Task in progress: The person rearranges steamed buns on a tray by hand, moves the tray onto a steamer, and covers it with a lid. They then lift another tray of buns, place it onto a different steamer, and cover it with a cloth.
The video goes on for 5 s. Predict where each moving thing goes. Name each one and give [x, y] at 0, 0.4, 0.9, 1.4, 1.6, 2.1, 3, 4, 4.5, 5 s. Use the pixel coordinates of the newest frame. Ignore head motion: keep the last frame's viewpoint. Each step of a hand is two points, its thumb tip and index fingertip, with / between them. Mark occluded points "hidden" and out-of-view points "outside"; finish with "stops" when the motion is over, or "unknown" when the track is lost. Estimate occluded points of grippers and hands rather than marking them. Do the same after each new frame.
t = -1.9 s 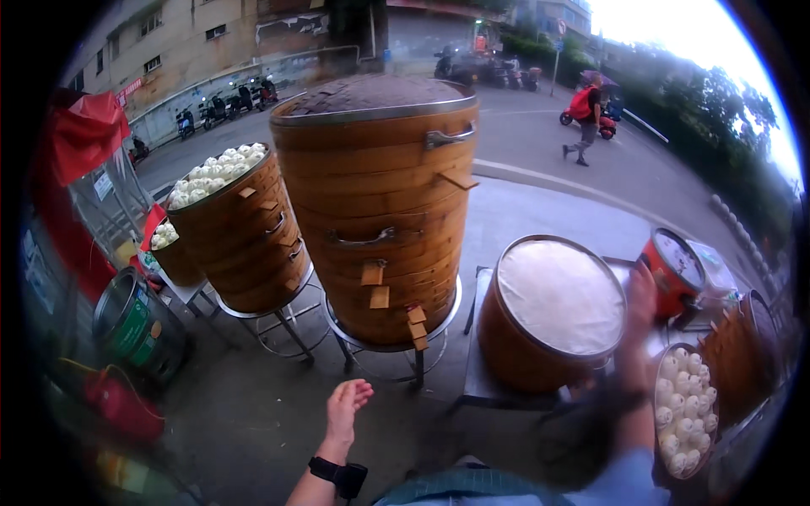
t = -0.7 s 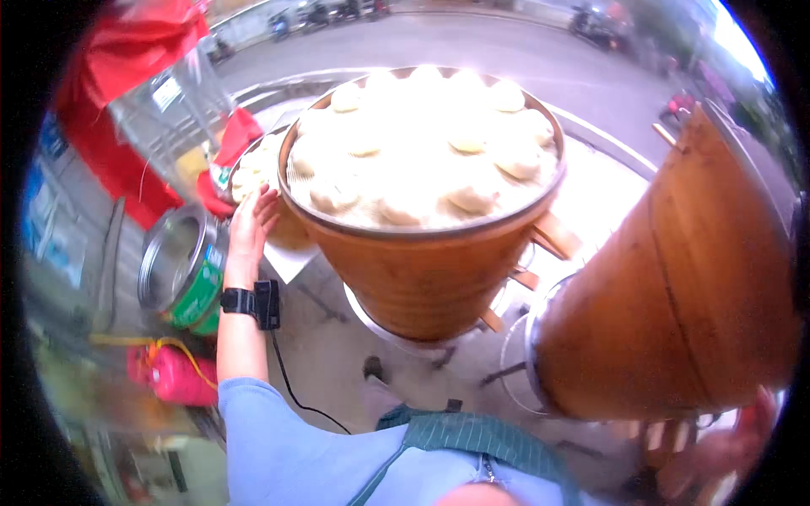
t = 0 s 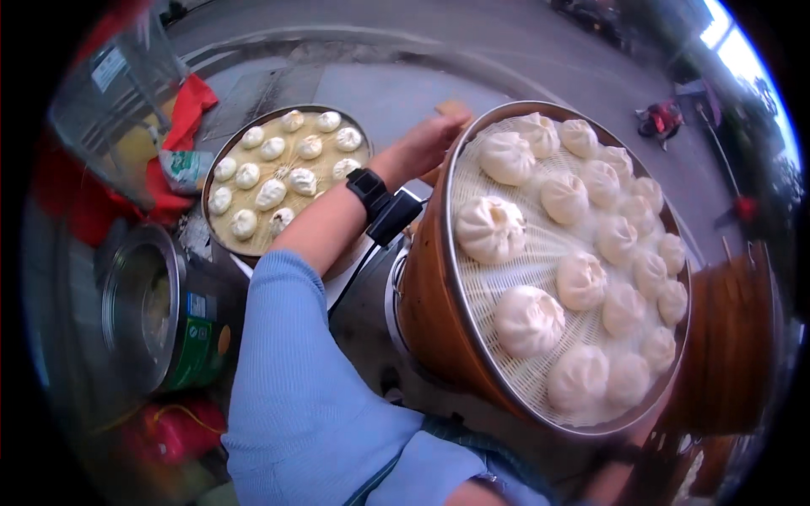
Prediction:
bamboo steamer tray of round buns: [563, 266] [589, 280] [591, 277] [538, 187] [534, 160] [584, 176] [588, 249] stops
woven bamboo steamer lid: [757, 335] [757, 335] [757, 335] [757, 335] [757, 335] [757, 335] [757, 335] [757, 335] outside outside
left hand: [462, 112]/[482, 124] [495, 80]/[521, 93] [473, 97]/[493, 96] [491, 66]/[516, 76] [516, 62]/[533, 75] [550, 63]/[563, 74] [535, 85]/[548, 97] unknown
right hand: [681, 358]/[674, 345] [693, 386]/[685, 368] [688, 374]/[681, 363] [672, 396]/[668, 369] [651, 342]/[647, 317] [674, 352]/[676, 336] [651, 407]/[647, 394] [748, 347]/[751, 344] unknown

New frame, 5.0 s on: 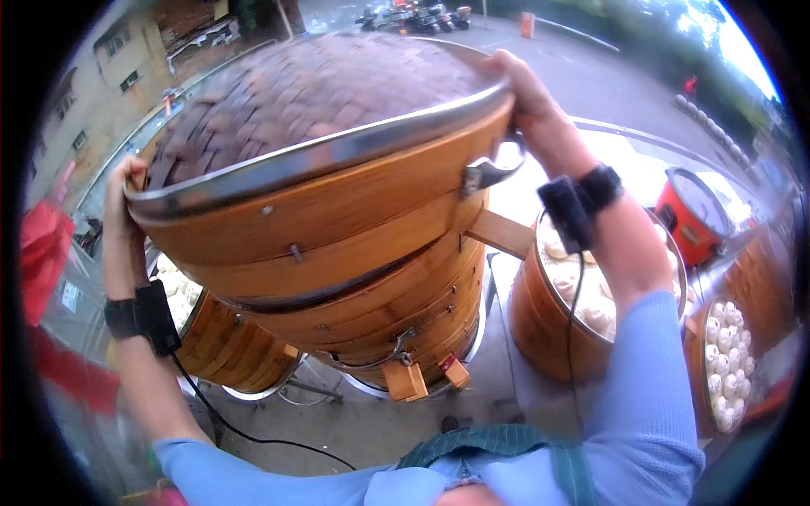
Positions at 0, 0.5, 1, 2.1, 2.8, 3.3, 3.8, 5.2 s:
woven bamboo steamer lid: [319, 133] [577, 155] [655, 252] [601, 295] hidden hidden hidden hidden
left hand: [134, 157]/[139, 162] outside [568, 203]/[566, 195] [397, 479]/[397, 468] outside [232, 503]/[237, 503] [130, 374]/[136, 374] [126, 349]/[133, 348]
right hand: [500, 52]/[485, 59] [710, 160]/[691, 155] [718, 274]/[705, 267] [558, 392]/[558, 391] [283, 417]/[289, 420] [209, 375]/[213, 375] [191, 302]/[196, 303] [180, 279]/[180, 277]

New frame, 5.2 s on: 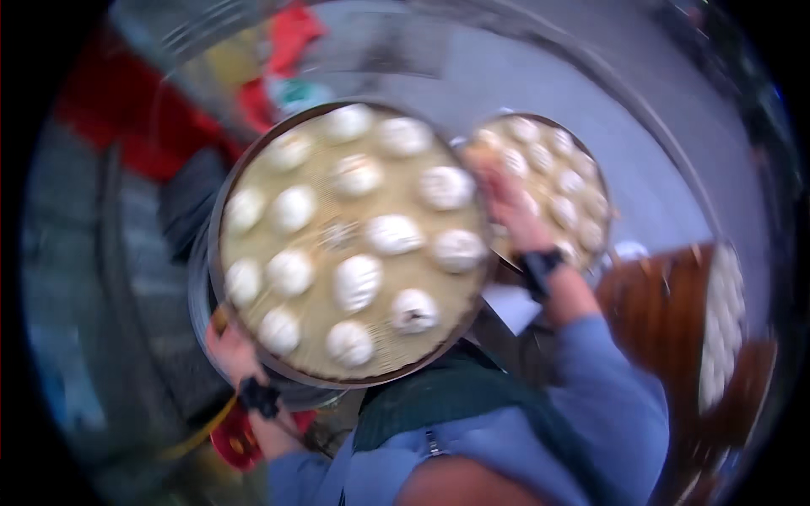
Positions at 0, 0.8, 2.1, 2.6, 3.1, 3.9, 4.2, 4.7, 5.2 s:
left hand: [216, 313]/[232, 297] [262, 335]/[272, 329] [422, 185]/[403, 176] [437, 195]/[415, 189] [425, 219]/[404, 212] [431, 219]/[408, 214] [428, 224]/[405, 219] [424, 229]/[402, 225] [425, 231]/[401, 228]
right hand: [495, 183]/[482, 168] [436, 140]/[435, 139] [660, 181]/[658, 175] [656, 178]/[654, 177] [655, 178]/[655, 177] [654, 150]/[649, 145] [645, 134]/[643, 131] stops

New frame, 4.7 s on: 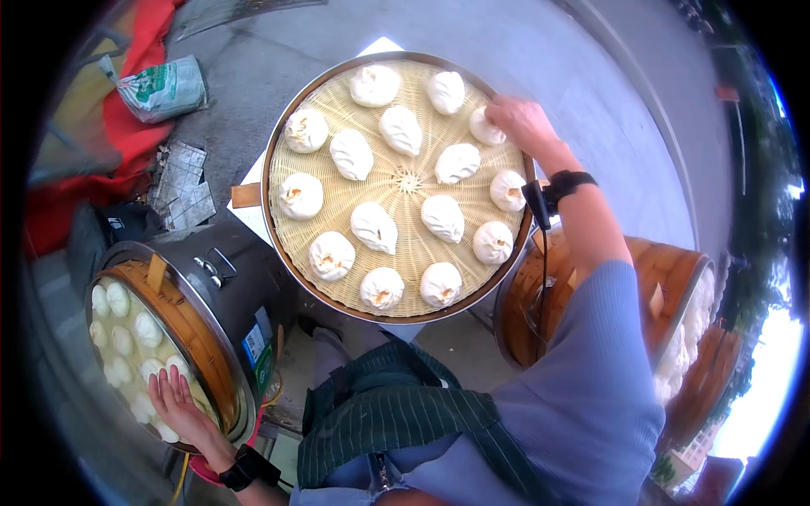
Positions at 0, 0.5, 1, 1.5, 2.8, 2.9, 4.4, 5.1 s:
left hand: [159, 382]/[152, 371] [161, 383]/[153, 372] [168, 396]/[162, 387] unknown
right hand: [499, 114]/[498, 116] [499, 114]/[494, 115] [385, 66]/[387, 60] [373, 66]/[375, 65] [291, 181]/[291, 180] [291, 181]/[291, 181] [463, 293]/[468, 285] [366, 268]/[362, 259]

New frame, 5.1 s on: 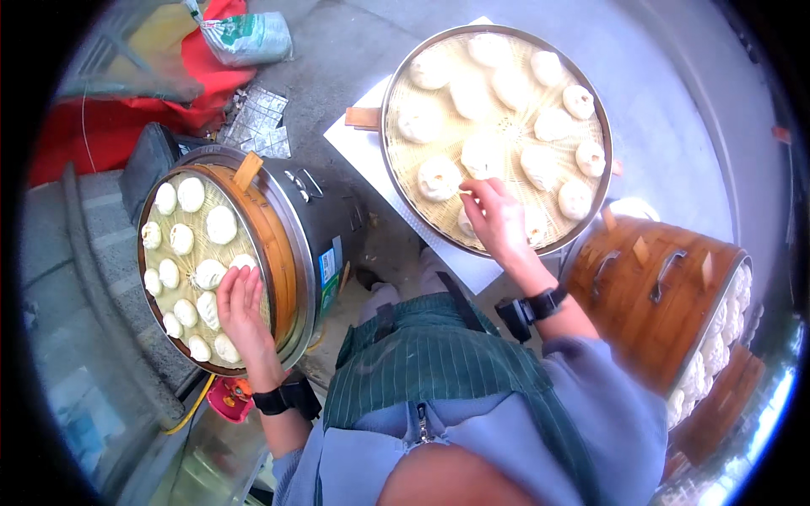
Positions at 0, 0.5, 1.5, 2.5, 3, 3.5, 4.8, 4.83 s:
bamboo steamer tray of round and leaf-shaped buns: [496, 139] [496, 139] [496, 139] [496, 139] [496, 139] [496, 139] [483, 133] [478, 132]
left hand: [235, 277]/[234, 265] [238, 343]/[235, 334] [241, 360]/[240, 350] [243, 407]/[242, 399] [204, 346]/[205, 331] [343, 137]/[353, 137] [308, 119]/[322, 114] [295, 125]/[309, 119]
right hand: [471, 193]/[470, 184] [454, 168]/[452, 168] [308, 198]/[293, 194] [179, 217]/[176, 220] [341, 82]/[336, 56] [621, 190]/[633, 171] [624, 148]/[621, 139] [623, 146]/[623, 133]

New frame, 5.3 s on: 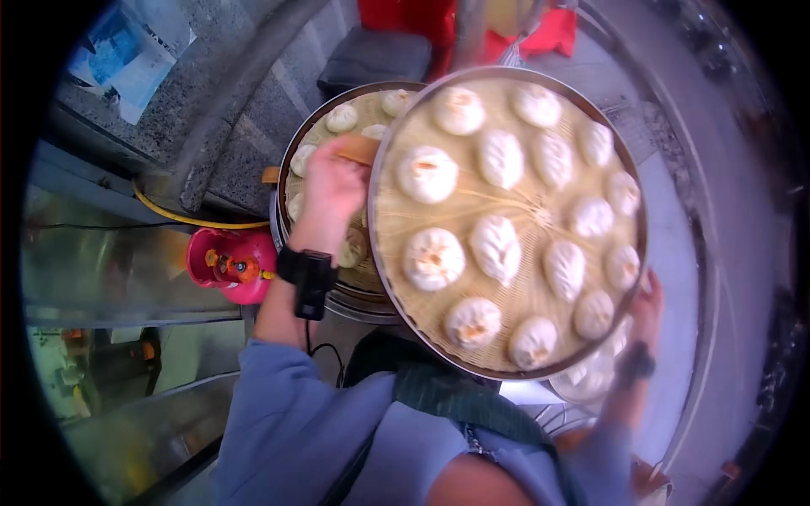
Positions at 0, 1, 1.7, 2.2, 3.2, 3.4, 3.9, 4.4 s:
bamboo steamer tray of round and leaf-shaped buns: [508, 223] [476, 194] [473, 191] [480, 208] [474, 199] stops
left hand: [346, 135]/[365, 133] [255, 156]/[276, 156] [243, 142]/[285, 146] [251, 156]/[289, 166] [265, 319]/[280, 312] [269, 320]/[282, 313] [268, 333]/[281, 324] [276, 326]/[288, 322]
right hand: [634, 285]/[647, 267] [681, 202]/[671, 201] [673, 213]/[662, 210] [669, 248]/[665, 230] [473, 212]/[444, 197] [473, 209]/[460, 197] [472, 226]/[453, 219] [458, 261]/[457, 249]

